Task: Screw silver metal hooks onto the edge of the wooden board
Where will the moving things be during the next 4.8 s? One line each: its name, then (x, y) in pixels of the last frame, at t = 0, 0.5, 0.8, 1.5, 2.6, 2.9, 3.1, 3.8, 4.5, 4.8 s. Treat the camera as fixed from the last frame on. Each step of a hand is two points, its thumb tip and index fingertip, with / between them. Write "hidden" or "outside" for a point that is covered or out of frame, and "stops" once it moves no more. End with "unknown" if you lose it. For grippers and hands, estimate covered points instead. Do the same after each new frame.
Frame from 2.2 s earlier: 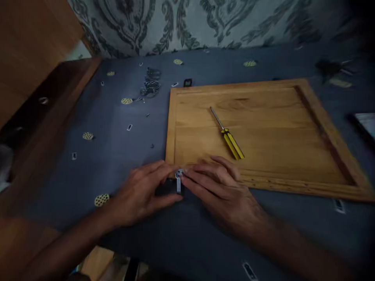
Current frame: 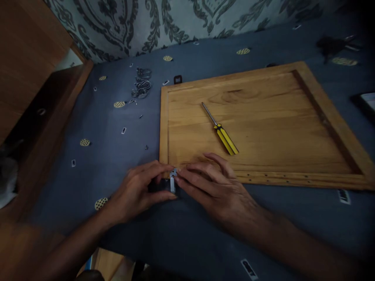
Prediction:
small metal screw: (146, 148) (146, 148) (146, 148) hidden hidden hidden hidden hidden (174, 171) (174, 171)
left hand: (177, 196)/(176, 169) (176, 195)/(176, 168) (177, 196)/(177, 169) (146, 149)/(148, 150) (143, 147)/(145, 149) (169, 167)/(167, 167) (176, 168)/(171, 170) (179, 171)/(173, 170) (179, 173)/(173, 174) (179, 172)/(172, 173)

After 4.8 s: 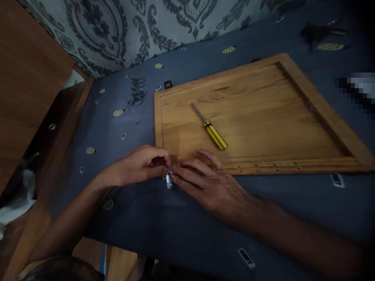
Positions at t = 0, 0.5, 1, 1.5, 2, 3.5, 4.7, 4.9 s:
yellow and black screwdriver: (210, 128) (210, 128) (210, 128) (210, 128) (210, 128) (210, 128) (214, 129) (212, 136)
left hand: (173, 169)/(168, 172) (170, 167)/(168, 167) (175, 194)/(171, 165) (174, 191)/(173, 166) stops
right hand: (182, 182)/(172, 179) (183, 181)/(169, 180) (182, 182)/(172, 178) (183, 183)/(170, 179) (185, 185)/(171, 178) (188, 179)/(169, 179) (223, 136)/(216, 128) (224, 125)/(230, 127)

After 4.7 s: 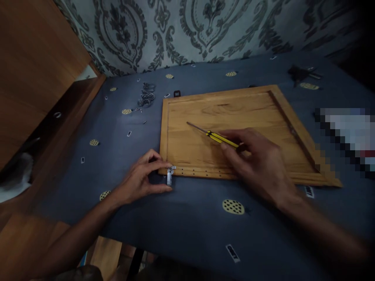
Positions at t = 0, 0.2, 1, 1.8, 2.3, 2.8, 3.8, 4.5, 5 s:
yellow and black screwdriver: (216, 137) (215, 142) (197, 147) (188, 155) (175, 152) (169, 152) (170, 152) (185, 144) (183, 150)
right hand: (222, 143)/(217, 136) (226, 133)/(231, 135) (183, 142)/(196, 142) (173, 154)/(185, 151) (160, 161)/(177, 156) (156, 163)/(170, 158) (155, 166)/(169, 159) (162, 159)/(184, 144) (167, 160)/(187, 153)

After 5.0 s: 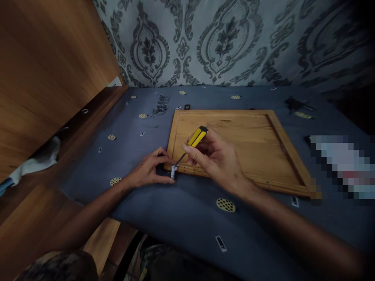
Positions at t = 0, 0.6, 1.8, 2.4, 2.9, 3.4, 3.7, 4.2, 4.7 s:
yellow and black screwdriver: (190, 145) (187, 148) (184, 144) (183, 146) (176, 147) (188, 143) (185, 145) (183, 146) (181, 145)
right hand: (179, 148)/(193, 148) (176, 151)/(187, 150) (172, 146)/(186, 146) (171, 149)/(185, 147) (166, 152)/(173, 155) (174, 142)/(187, 147) (172, 146)/(181, 148) (172, 147)/(183, 152) (167, 147)/(182, 149)

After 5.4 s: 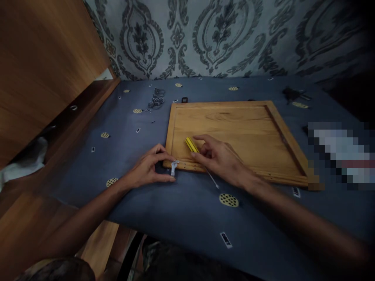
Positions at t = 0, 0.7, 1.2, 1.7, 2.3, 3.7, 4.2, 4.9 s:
yellow and black screwdriver: (200, 159) (196, 151) (196, 151) (196, 151) (196, 151) (203, 153) (174, 135) (174, 144)
left hand: (176, 182)/(177, 162) (177, 182)/(178, 162) (178, 181)/(178, 162) (172, 158)/(172, 157) (180, 162)/(175, 162) (185, 144)/(185, 143) (164, 116)/(159, 117) (165, 134)/(165, 130)
right hand: (190, 153)/(189, 141) (186, 172)/(172, 169) (189, 173)/(172, 171) (192, 171)/(173, 170) (185, 173)/(175, 170) (189, 173)/(175, 171) (191, 174)/(174, 168) (187, 174)/(174, 169)

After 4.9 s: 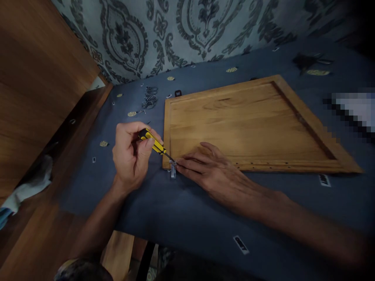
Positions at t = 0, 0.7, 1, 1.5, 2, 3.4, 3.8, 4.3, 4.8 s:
yellow and black screwdriver: (160, 148) (163, 144) (165, 144) (164, 143) (161, 142) (186, 139) stops
left hand: (150, 138)/(151, 133) (173, 143)/(160, 131) (167, 141)/(168, 123) (169, 141)/(166, 122) (163, 138)/(160, 118) (151, 120)/(147, 116) (146, 123)/(147, 124) (141, 124)/(145, 124) (148, 124)/(146, 123)

